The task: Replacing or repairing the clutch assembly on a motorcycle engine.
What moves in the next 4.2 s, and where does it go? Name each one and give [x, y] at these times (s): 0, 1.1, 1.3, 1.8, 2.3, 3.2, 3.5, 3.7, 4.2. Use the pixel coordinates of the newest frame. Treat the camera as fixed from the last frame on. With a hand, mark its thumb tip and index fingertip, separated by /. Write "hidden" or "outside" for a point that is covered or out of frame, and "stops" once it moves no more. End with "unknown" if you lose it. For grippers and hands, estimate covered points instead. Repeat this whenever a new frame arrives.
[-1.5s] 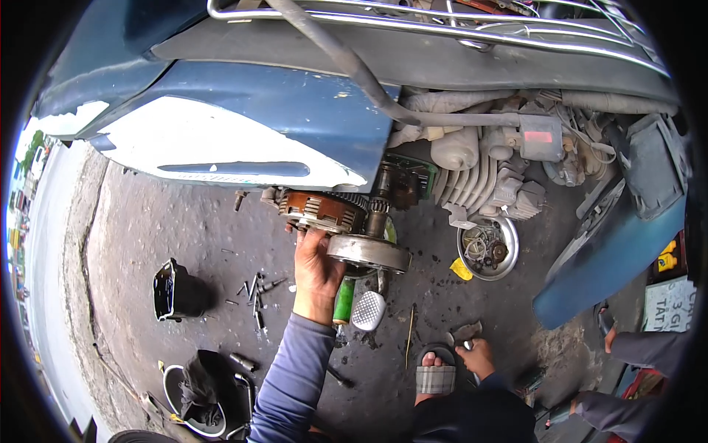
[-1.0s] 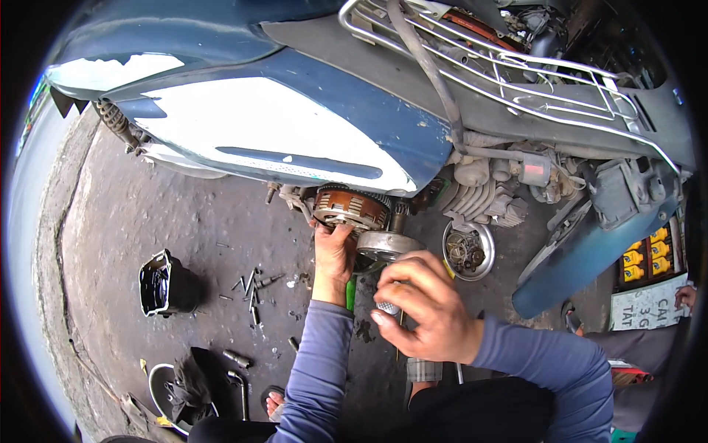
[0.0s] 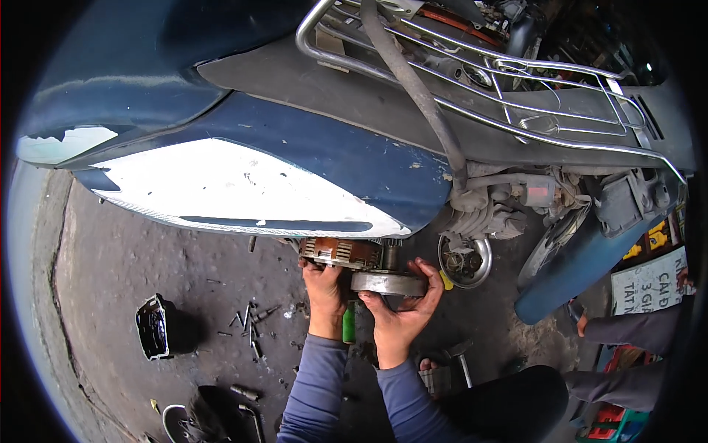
copper-colored clutch basket with ring gear: [341, 253] [334, 288] [334, 288] [311, 302] [329, 281] [339, 282] [346, 285] [348, 288] [346, 291]
silver centrifugal clutch drum: [389, 284] [382, 302] [384, 304] [383, 305] [382, 298] [379, 298] stops
left hand: [339, 256]/[331, 239] [329, 289]/[319, 269] [329, 293]/[316, 271] [308, 308]/[285, 289] [328, 284]/[311, 273] [329, 293]/[301, 266] [328, 294]/[309, 263] [331, 296]/[319, 265] [331, 299]/[328, 265]
right hand: [360, 294]/[422, 265] [374, 317]/[406, 288] [381, 315]/[406, 289] [381, 313]/[403, 290] [382, 311]/[407, 283] [384, 311]/[403, 286] stops

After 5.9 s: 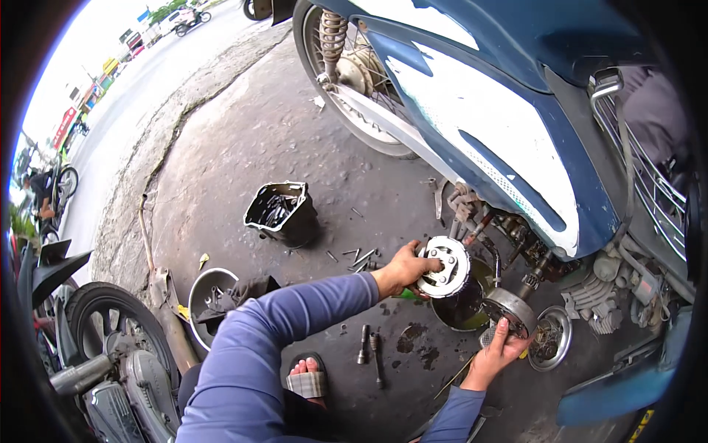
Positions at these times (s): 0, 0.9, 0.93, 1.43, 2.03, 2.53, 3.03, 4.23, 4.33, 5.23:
copper-colored clutch basket with ring gear: [444, 267] [285, 209] [285, 210] [269, 208] [275, 204] stops
silver centrifugal clutch drum: [510, 312] [527, 321] [527, 320] [506, 312] [500, 308] [494, 310] [507, 325] [333, 295] [330, 295] [289, 205]
left hand: [438, 267]/[418, 243] [281, 207]/[277, 189] [282, 208]/[278, 190] [275, 192]/[273, 177] [494, 312]/[515, 295] [487, 312]/[511, 299] [491, 325]/[516, 310] [333, 303]/[339, 284] [331, 300]/[334, 283] [286, 213]/[279, 199]
right hand: [508, 321]/[531, 314] [522, 327]/[534, 322] [522, 327]/[534, 322] [501, 320]/[531, 316] [477, 319]/[499, 312] [472, 324]/[477, 321] [476, 330]/[487, 319] [514, 320]/[512, 322] stops

